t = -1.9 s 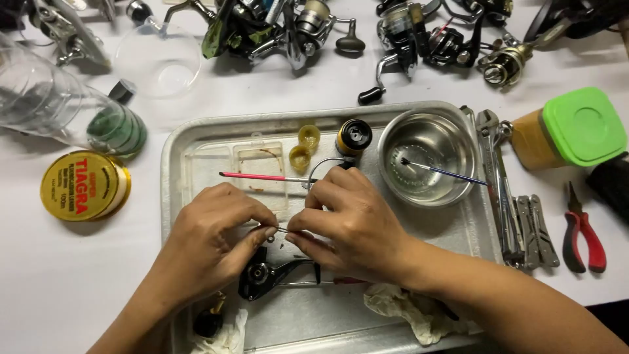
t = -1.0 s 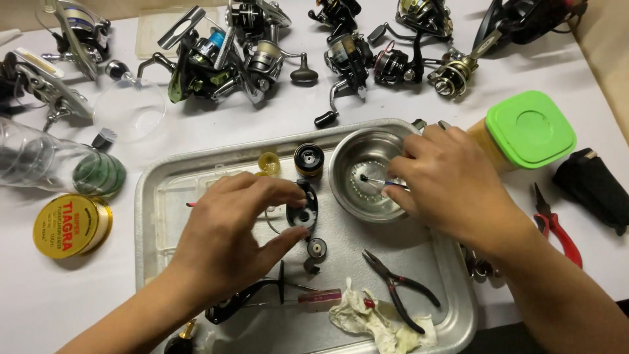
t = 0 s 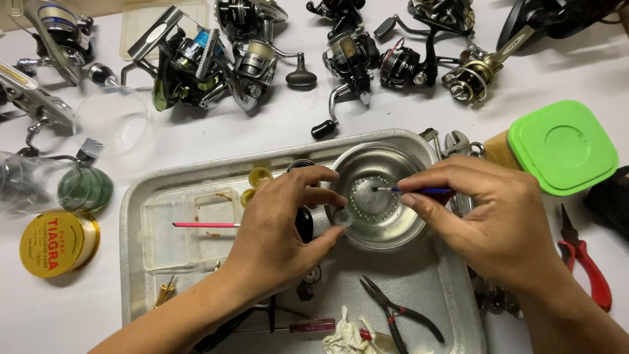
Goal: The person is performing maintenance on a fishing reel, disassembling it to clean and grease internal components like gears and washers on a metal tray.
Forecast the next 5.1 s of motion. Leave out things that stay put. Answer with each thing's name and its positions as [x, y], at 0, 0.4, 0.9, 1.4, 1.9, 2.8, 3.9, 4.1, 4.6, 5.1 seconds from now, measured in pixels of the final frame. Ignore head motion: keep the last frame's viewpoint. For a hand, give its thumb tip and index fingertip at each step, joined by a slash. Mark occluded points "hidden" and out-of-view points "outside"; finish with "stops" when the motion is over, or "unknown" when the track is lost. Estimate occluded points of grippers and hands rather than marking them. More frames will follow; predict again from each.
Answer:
blue-handled small paintbrush: [418, 191] [387, 231] [376, 239] [379, 232] [386, 230] [418, 217] [402, 240] [413, 251] [402, 244] [396, 241]
left hand: [340, 228]/[333, 177] [343, 234]/[336, 183] [347, 235]/[343, 190] [350, 241]/[343, 191] [348, 241]/[344, 193] [344, 231]/[338, 196] [351, 241]/[341, 215] [351, 241]/[341, 211] [347, 235]/[337, 207] [344, 236]/[333, 206]
right hand: [402, 201]/[402, 184] [380, 238]/[383, 229] [373, 245]/[375, 240] [382, 240]/[384, 233] [382, 234]/[389, 230] [408, 212]/[416, 206] [402, 248]/[406, 238] [410, 251]/[411, 243] [401, 245]/[403, 235] [398, 250]/[402, 240]

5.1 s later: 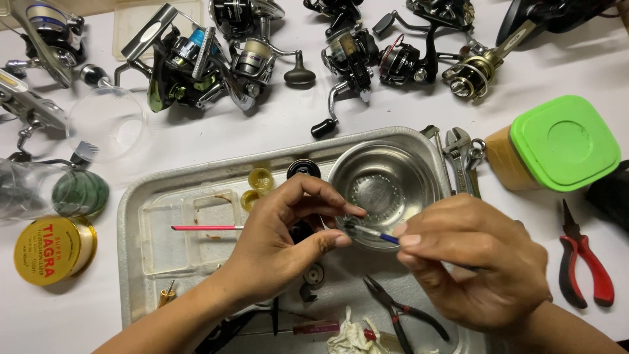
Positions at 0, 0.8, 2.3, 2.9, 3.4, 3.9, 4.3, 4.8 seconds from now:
blue-handled small paintbrush: [405, 243] [406, 188] stops
small metal washer: [346, 224] [342, 215] [333, 238] [342, 252] [345, 249] [343, 254] [341, 257] [343, 252]
small dark piece of sandpaper: [308, 293] [308, 293] [374, 278] [347, 249] [343, 251] [350, 244] [339, 264] [346, 254]
left hand: [349, 237]/[338, 207] [343, 230]/[328, 194] [324, 244]/[329, 223] [341, 267]/[337, 242] [338, 253]/[343, 242] [339, 251]/[346, 243] [338, 251]/[344, 243] [338, 253]/[326, 250]
right hand: [406, 252]/[411, 241] [394, 188]/[405, 182] [387, 278]/[398, 280] [360, 261]/[364, 244] [352, 259]/[360, 251] [361, 251]/[369, 244] [349, 268]/[355, 267] [355, 259]/[369, 257]

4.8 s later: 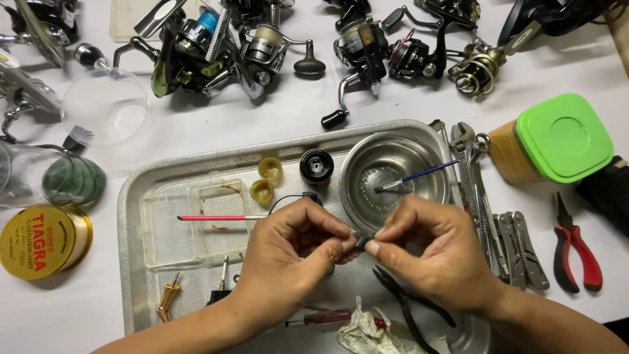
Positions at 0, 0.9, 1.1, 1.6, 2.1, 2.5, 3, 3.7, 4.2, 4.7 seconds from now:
small dark piece of sandpaper: [366, 242] [364, 249] [363, 253] [376, 228] [362, 250] [367, 249] [367, 248] [367, 243] [364, 252] [365, 242]
left hand: [352, 243]/[342, 240] [355, 245]/[332, 240] [355, 242]/[331, 233] [360, 248]/[337, 237] [353, 240]/[334, 228] [353, 243]/[330, 234] [358, 249]/[337, 240] [354, 244]/[337, 240] [355, 248]/[341, 245] [353, 247]/[343, 242]
right hand: [371, 248]/[385, 246] [367, 255]/[386, 256] [365, 257]/[386, 260] [380, 234]/[398, 234] [363, 256]/[370, 240] [367, 251]/[388, 243] [371, 253]/[391, 252] [373, 244]/[393, 241] [363, 257]/[381, 256] [367, 250]/[377, 237]

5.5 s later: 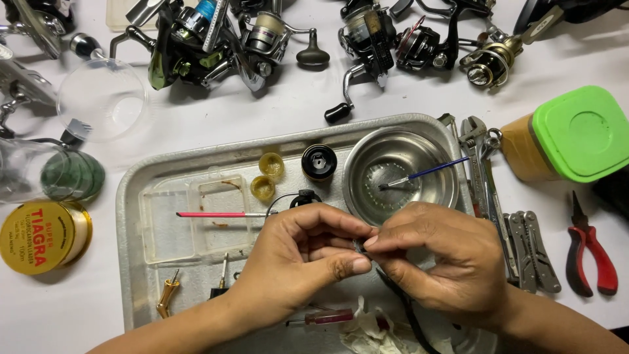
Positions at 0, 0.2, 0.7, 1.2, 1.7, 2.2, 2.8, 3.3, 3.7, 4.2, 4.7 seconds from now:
small dark piece of sandpaper: [366, 247] [366, 241] [375, 237] [365, 244] [370, 240] [373, 236] [368, 244] stops
left hand: [367, 267]/[365, 236] [362, 260]/[350, 237] [363, 261]/[347, 245] [361, 256]/[348, 243] [365, 259]/[348, 249] [363, 259]/[339, 245] [366, 259]/[343, 252] [364, 262]/[340, 247] [365, 263]/[340, 251] stops
right hand: [376, 258]/[371, 247] [382, 248]/[379, 237] [385, 246]/[389, 241] [375, 251]/[375, 246] [378, 249]/[382, 245] [380, 241]/[385, 238] [379, 254]/[381, 251] [377, 250]/[376, 247] [378, 259]/[376, 253] stops

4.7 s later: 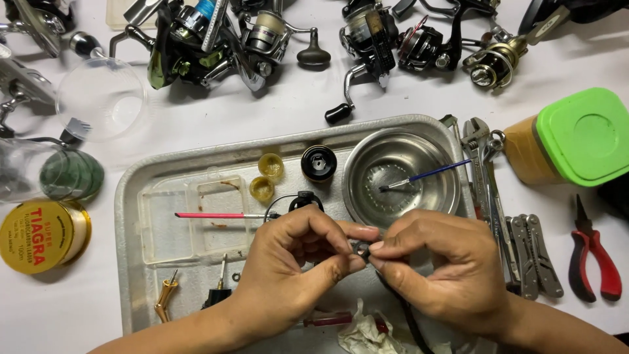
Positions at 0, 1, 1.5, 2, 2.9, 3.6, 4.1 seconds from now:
left hand: [361, 262]/[344, 255] [363, 263]/[342, 246] stops
right hand: [378, 262]/[377, 255] [380, 251]/[382, 247] [381, 252]/[383, 247] [378, 253]/[382, 248] [377, 249]/[380, 247] [380, 253]/[383, 251] [377, 258]/[380, 252]

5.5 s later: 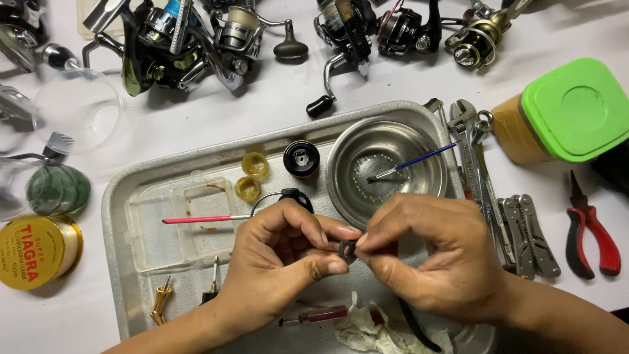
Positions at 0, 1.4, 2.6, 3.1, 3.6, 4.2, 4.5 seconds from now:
left hand: [343, 265]/[319, 246] [350, 273]/[348, 239] [354, 274]/[350, 251] [353, 280]/[347, 254] [352, 274]/[342, 248] [342, 266]/[337, 239] [347, 275]/[337, 250]
right hand: [360, 253]/[365, 248] [363, 269]/[361, 260] [360, 264]/[359, 255] [358, 275]/[357, 266] [358, 261]/[360, 254] [357, 257]/[360, 251] [359, 253]/[362, 246]

